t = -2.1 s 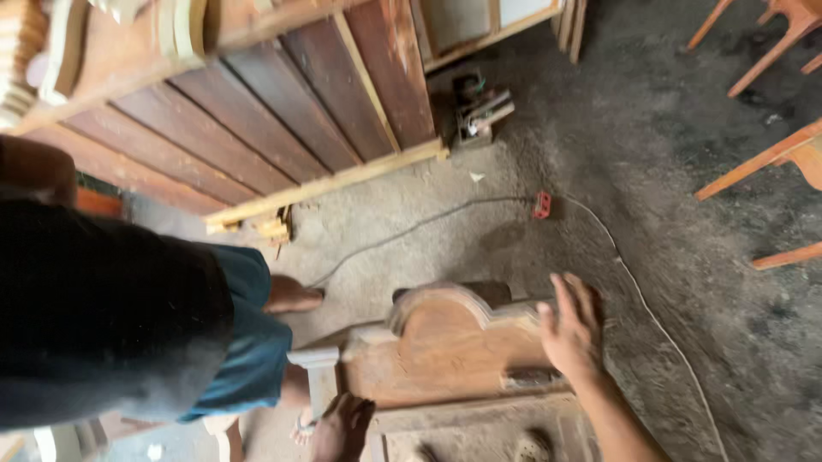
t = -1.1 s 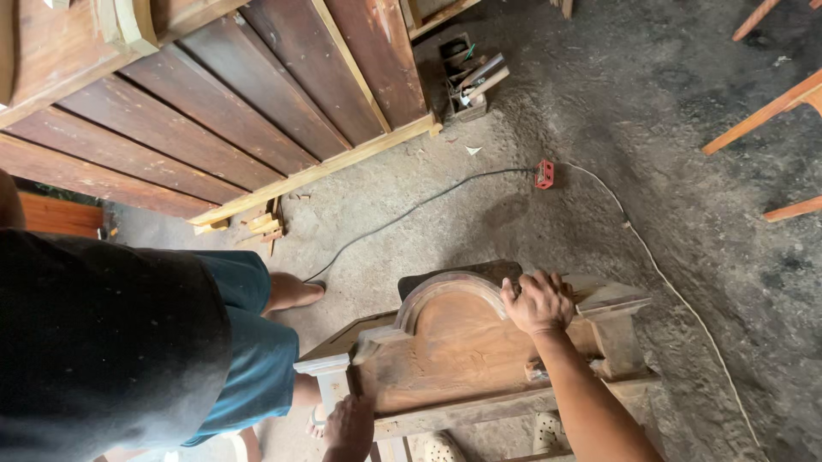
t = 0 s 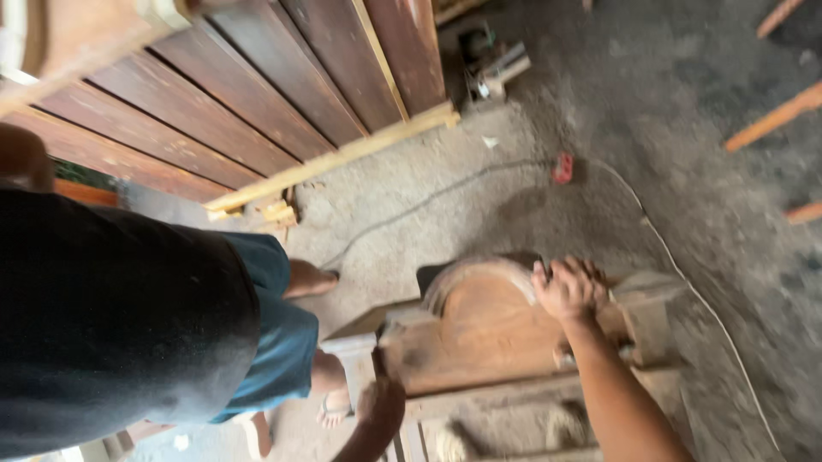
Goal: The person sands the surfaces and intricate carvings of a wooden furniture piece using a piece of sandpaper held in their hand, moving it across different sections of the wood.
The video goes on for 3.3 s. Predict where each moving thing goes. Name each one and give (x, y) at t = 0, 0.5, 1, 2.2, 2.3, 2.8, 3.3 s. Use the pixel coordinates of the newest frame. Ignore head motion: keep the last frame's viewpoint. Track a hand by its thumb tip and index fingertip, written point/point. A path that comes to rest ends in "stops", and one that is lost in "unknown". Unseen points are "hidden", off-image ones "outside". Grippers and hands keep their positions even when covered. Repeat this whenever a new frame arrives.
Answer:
small folded reddish sandpaper: (379, 363) (382, 338) hidden (382, 356) (376, 357) hidden hidden
left hand: (393, 381)/(394, 382) (399, 360)/(394, 356) (395, 382)/(394, 372) (392, 391)/(398, 387) (390, 383)/(390, 388) (402, 340)/(401, 345) (403, 352)/(402, 357)
right hand: (538, 257)/(552, 265) (538, 284)/(552, 290) (539, 257)/(552, 261) (539, 262)/(550, 268) (540, 264)/(553, 272) (531, 269)/(540, 272) (530, 266)/(535, 262)

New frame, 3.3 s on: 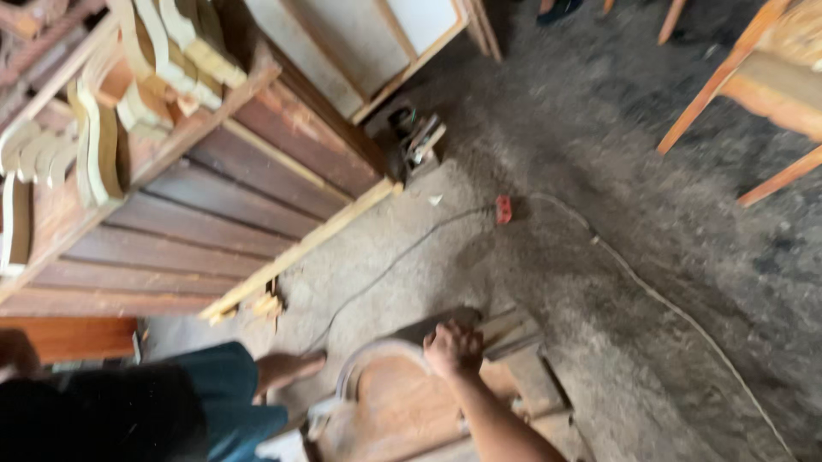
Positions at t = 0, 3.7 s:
left hand: (337, 440)/(340, 444) outside

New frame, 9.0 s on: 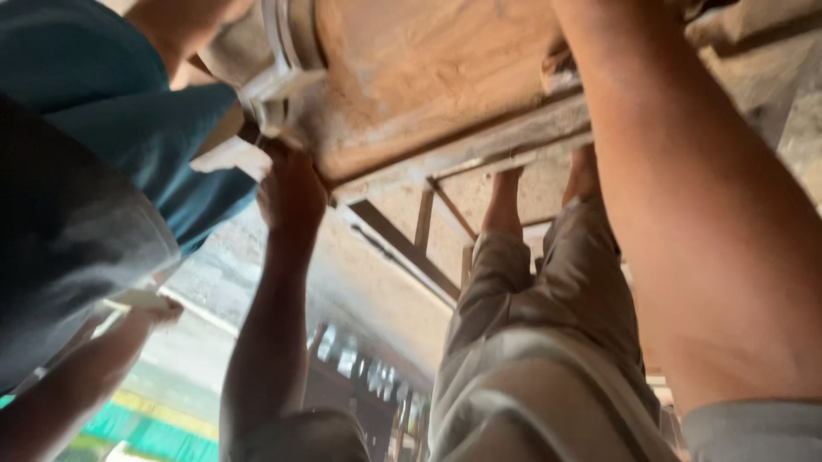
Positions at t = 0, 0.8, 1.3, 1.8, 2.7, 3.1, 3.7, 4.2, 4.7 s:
small folded reddish sandpaper: (272, 148) (276, 173) hidden hidden (329, 187) (368, 179) (344, 188) (345, 188) (329, 190)
left hand: (307, 173)/(291, 167) (314, 188)/(302, 179) (283, 233)/(272, 234) (415, 303)/(414, 296) (365, 205)/(320, 205) (369, 200)/(323, 203) stops

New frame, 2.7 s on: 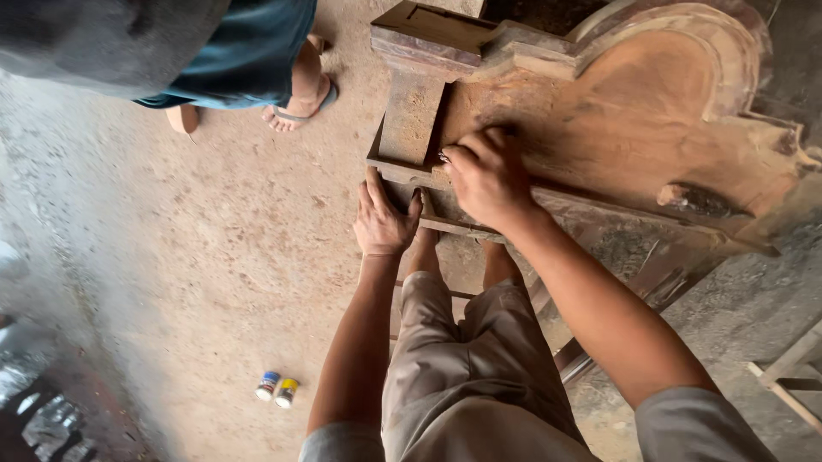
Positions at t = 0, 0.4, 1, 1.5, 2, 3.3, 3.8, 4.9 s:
small folded reddish sandpaper: (443, 158) (474, 175) (441, 168) (439, 168) (430, 160) (429, 162) (430, 166) (439, 161)
right hand: (452, 163)/(453, 157) (494, 170)/(483, 170) (474, 165)/(459, 166) (470, 170)/(456, 165) (461, 170)/(447, 160) (451, 161)/(433, 159) (453, 159)/(436, 157) (456, 161)/(442, 158)

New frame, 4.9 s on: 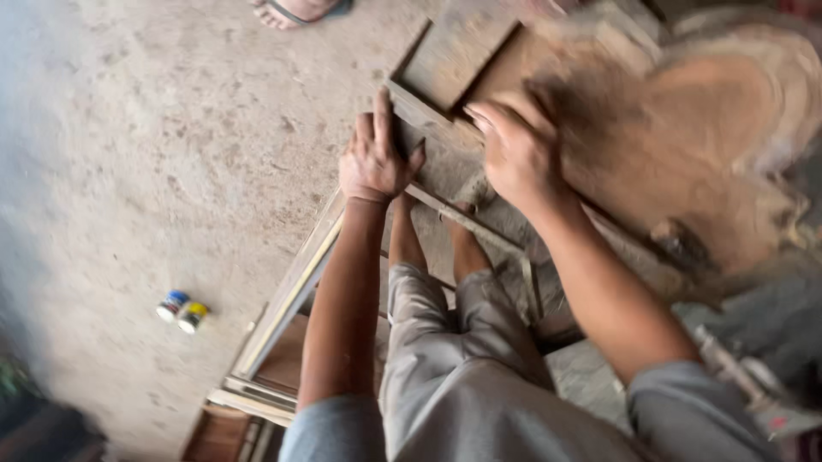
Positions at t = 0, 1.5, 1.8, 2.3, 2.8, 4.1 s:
small folded reddish sandpaper: (471, 118) (459, 119) (457, 130) (455, 125) (457, 127) (449, 131)
left hand: (419, 155)/(374, 96) (421, 156)/(379, 97) (420, 168)/(379, 113) (428, 153)/(387, 96) (427, 151)/(383, 91) (423, 157)/(381, 99)
right hand: (490, 126)/(477, 116) (473, 126)/(459, 132) (474, 132)/(460, 129) (479, 129)/(463, 125) (474, 123)/(465, 126) (480, 129)/(462, 134)

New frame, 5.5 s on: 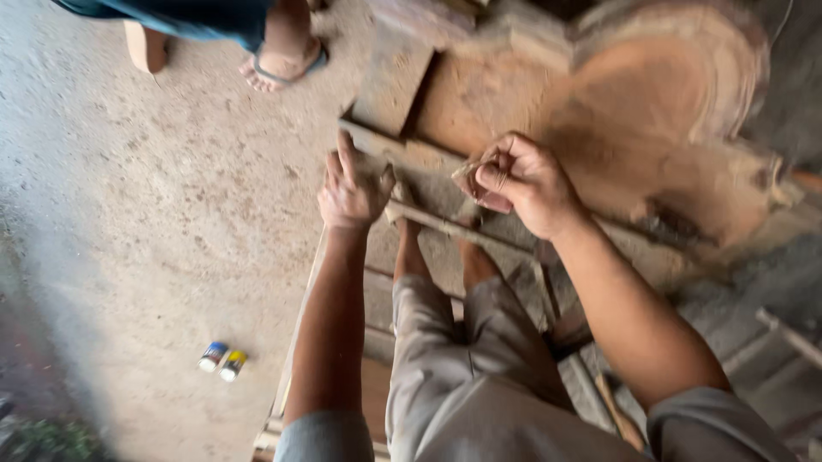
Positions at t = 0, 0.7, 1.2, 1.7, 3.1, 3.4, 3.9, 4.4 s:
small folded reddish sandpaper: (478, 180) (470, 235) (442, 235) (454, 216) (506, 238) (513, 224) (432, 140) (405, 137)
left hand: (391, 168)/(338, 126) (415, 219)/(398, 169) (438, 264)/(448, 235) (433, 223)/(439, 207) (492, 243)/(494, 232) (497, 233)/(491, 218) (387, 173)/(331, 136) (387, 184)/(332, 133)
right hand: (479, 167)/(486, 157) (488, 245)/(496, 234) (461, 256)/(469, 215) (473, 227)/(482, 202) (493, 257)/(503, 242) (497, 244)/(495, 222) (434, 135)/(436, 136) (412, 132)/(405, 129)

